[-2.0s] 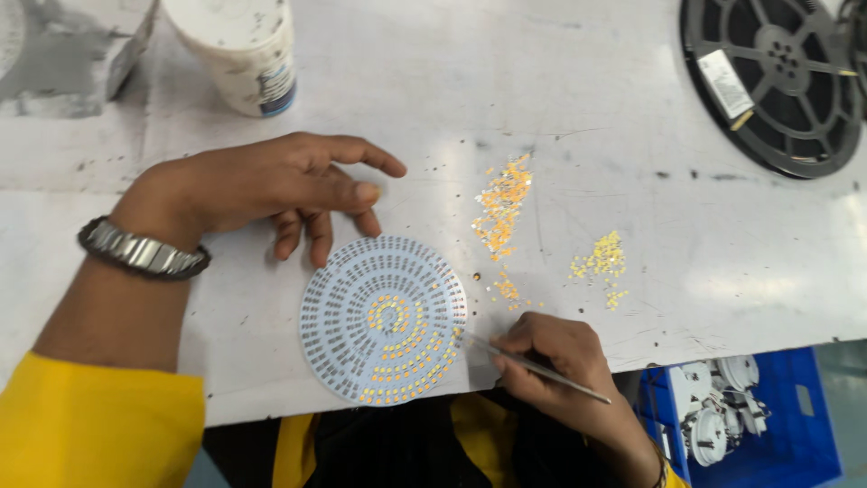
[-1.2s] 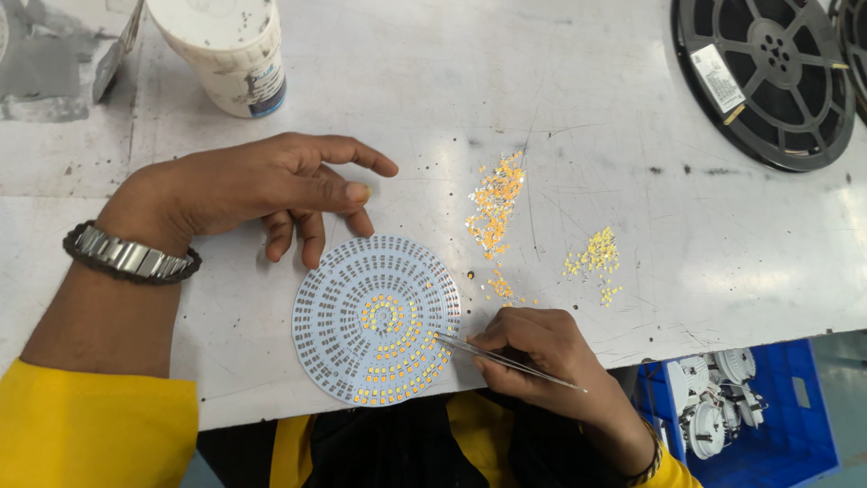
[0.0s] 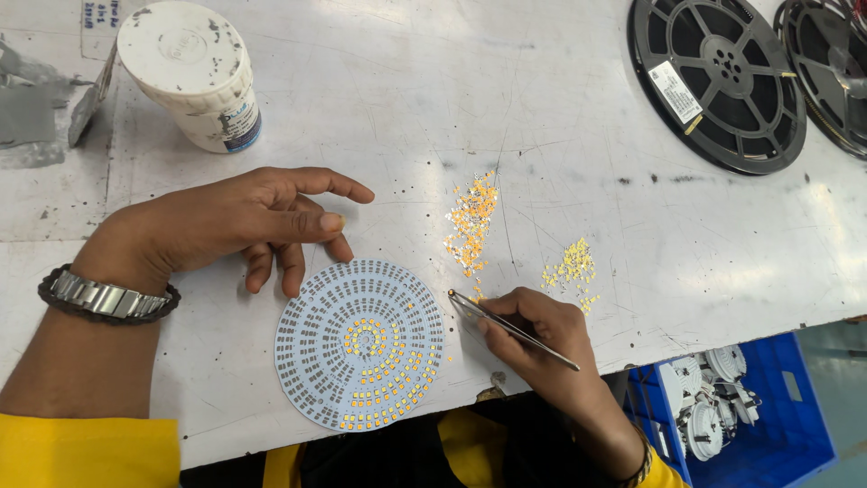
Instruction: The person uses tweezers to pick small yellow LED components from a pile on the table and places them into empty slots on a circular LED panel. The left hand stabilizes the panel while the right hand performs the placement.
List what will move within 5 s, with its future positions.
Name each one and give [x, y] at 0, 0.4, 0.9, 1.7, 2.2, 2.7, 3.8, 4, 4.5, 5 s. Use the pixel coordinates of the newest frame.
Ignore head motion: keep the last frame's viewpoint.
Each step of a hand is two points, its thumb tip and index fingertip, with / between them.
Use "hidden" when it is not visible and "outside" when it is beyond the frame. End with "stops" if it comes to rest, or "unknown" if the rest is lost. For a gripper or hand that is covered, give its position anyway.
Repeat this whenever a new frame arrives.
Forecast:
metal tweezers: [515, 332] [513, 332] [525, 327] [525, 397] [530, 391] [520, 390] [551, 365] [553, 363] [551, 364] [515, 377]
right hand: [484, 323]/[488, 311] [484, 324]/[489, 310] [496, 319]/[499, 305] [491, 391]/[501, 372] [493, 384]/[504, 368] [487, 386]/[496, 373] [517, 359]/[525, 344] [518, 358]/[526, 343] [519, 357]/[524, 340] [481, 382]/[487, 365]

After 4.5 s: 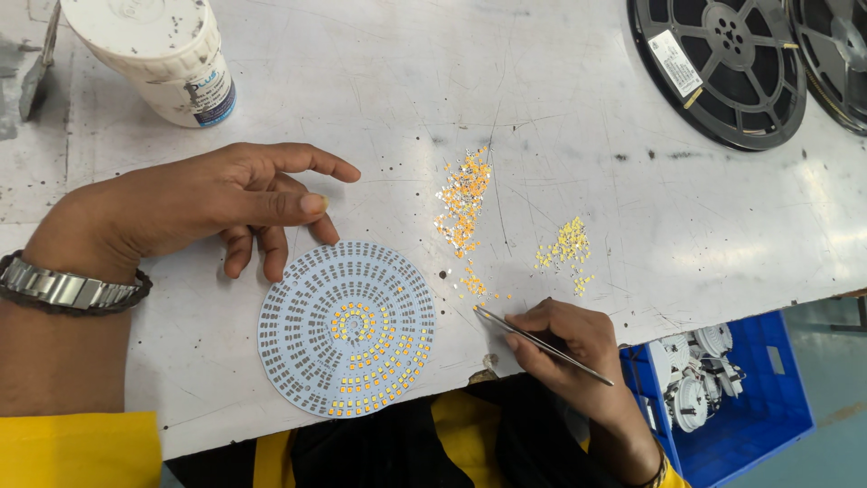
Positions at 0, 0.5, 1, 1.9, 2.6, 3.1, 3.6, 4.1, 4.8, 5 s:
metal tweezers: [545, 346] [509, 360] [563, 341] [547, 340] [491, 340] [574, 314] [563, 327] [560, 325] [514, 354] [512, 348]
left hand: [329, 204]/[357, 174] [332, 201]/[360, 173] [335, 203]/[351, 178] [331, 204]/[358, 177] [335, 207]/[362, 170] [326, 203]/[355, 176] [321, 207]/[350, 179] [322, 206]/[351, 178] [342, 210]/[369, 177] [348, 208]/[372, 177]
right hand: [513, 340]/[518, 322] [475, 365]/[480, 348] [530, 334]/[535, 323] [516, 335]/[520, 324] [460, 346]/[463, 332] [538, 312]/[540, 304] [532, 322]/[538, 314] [529, 320]/[534, 310] [483, 359]/[491, 349] [477, 353]/[485, 344]

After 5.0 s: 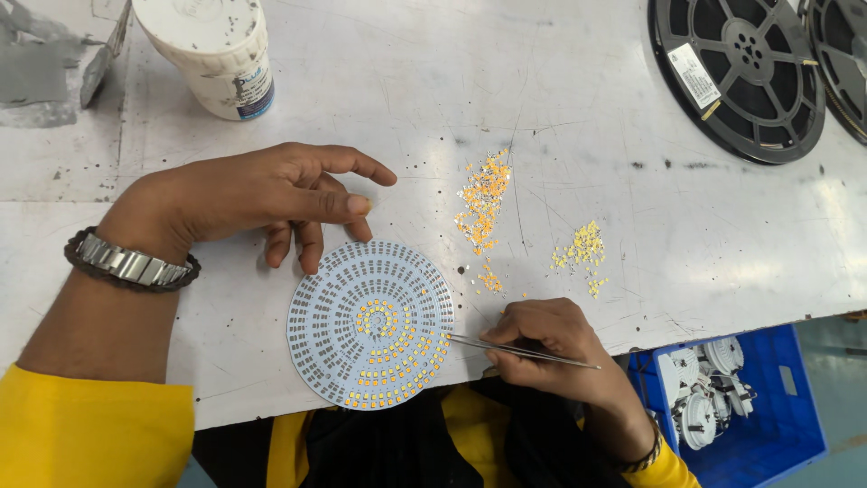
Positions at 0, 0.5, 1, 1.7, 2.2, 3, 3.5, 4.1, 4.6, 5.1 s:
metal tweezers: [523, 351] [582, 347] [564, 346] [571, 352] [549, 368] [593, 339] [587, 343] [523, 367] [564, 338] [553, 329]
circular LED panel: [370, 325] [370, 325] [370, 325] [369, 337] [369, 338] stops
left hand: [372, 206]/[393, 177] [363, 204]/[388, 178] [360, 204]/[385, 179] [381, 221]/[395, 190] [380, 223]/[401, 191] [381, 230]/[394, 199] [383, 228]/[396, 198] [385, 228]/[407, 196] [387, 227]/[406, 196] [393, 231]/[404, 197]
right hand: [488, 354]/[497, 345] [546, 341]/[552, 332] [532, 341]/[539, 327] [538, 345]/[544, 334] [512, 366]/[520, 357] [560, 329]/[567, 319] [555, 333]/[559, 323] [493, 372]/[498, 359] [519, 331]/[521, 321] [521, 326]/[529, 312]

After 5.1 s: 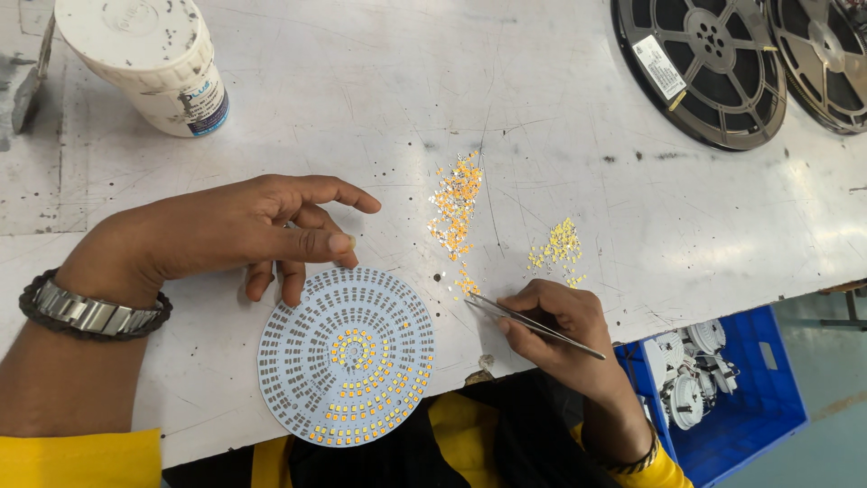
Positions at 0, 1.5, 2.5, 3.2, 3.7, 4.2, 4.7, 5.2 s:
metal tweezers: [535, 327] [516, 354] [552, 298] [529, 334] [529, 332] [509, 351] [526, 316] [521, 317]
left hand: [365, 240]/[377, 203] [367, 248]/[381, 203] [365, 251]/[379, 208] [358, 255]/[374, 213] stops
right hand: [504, 325]/[511, 310] [485, 363]/[488, 354] [517, 293]/[520, 282] [498, 334]/[502, 319] [498, 334]/[503, 319] [484, 365]/[477, 346] [495, 314]/[498, 306] [489, 317]/[492, 304]

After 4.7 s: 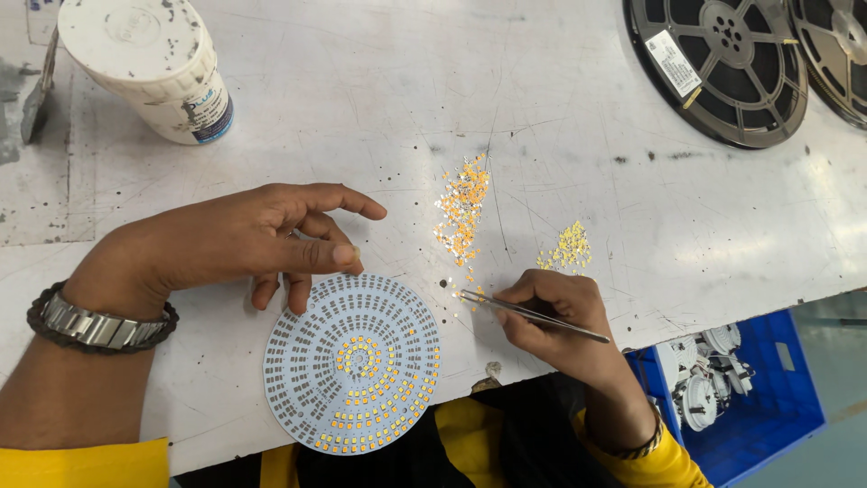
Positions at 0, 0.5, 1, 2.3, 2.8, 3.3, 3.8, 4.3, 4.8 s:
metal tweezers: [535, 316] [530, 317] [521, 338] [522, 353] [547, 318] [535, 313] [523, 345] [507, 380] [557, 333]
left hand: [363, 257]/[382, 214] [364, 252]/[383, 213] [377, 259]/[388, 214] [386, 259]/[388, 209] [368, 259]/[388, 217] [363, 260]/[384, 216] [375, 258]/[389, 210] [382, 256]/[397, 209] [375, 257]/[389, 212]
right hand: [503, 314]/[507, 306] [498, 317]/[501, 304] [501, 355]/[493, 341] [496, 364]/[489, 348] [516, 318]/[523, 312] [502, 313]/[504, 300] [489, 351]/[497, 341] [470, 385]/[480, 373] [522, 330]/[528, 321]

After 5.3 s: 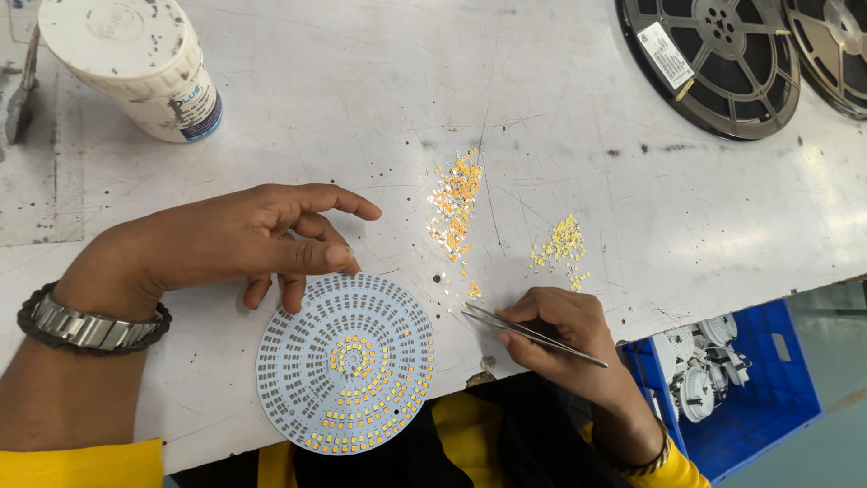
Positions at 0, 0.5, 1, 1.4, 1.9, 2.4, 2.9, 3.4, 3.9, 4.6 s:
metal tweezers: [535, 336] [526, 351] [497, 360] [507, 358] [541, 321] [537, 324] [496, 347] [509, 330] [489, 342] [522, 342]
right hand: [504, 335]/[512, 320] [491, 357]/[497, 345] [469, 371]/[473, 359] [478, 364]/[483, 349] [511, 323]/[519, 312] [506, 324]/[513, 313] [470, 360]/[471, 345] [474, 340]/[477, 328] [458, 352]/[457, 333] [488, 348]/[492, 330]

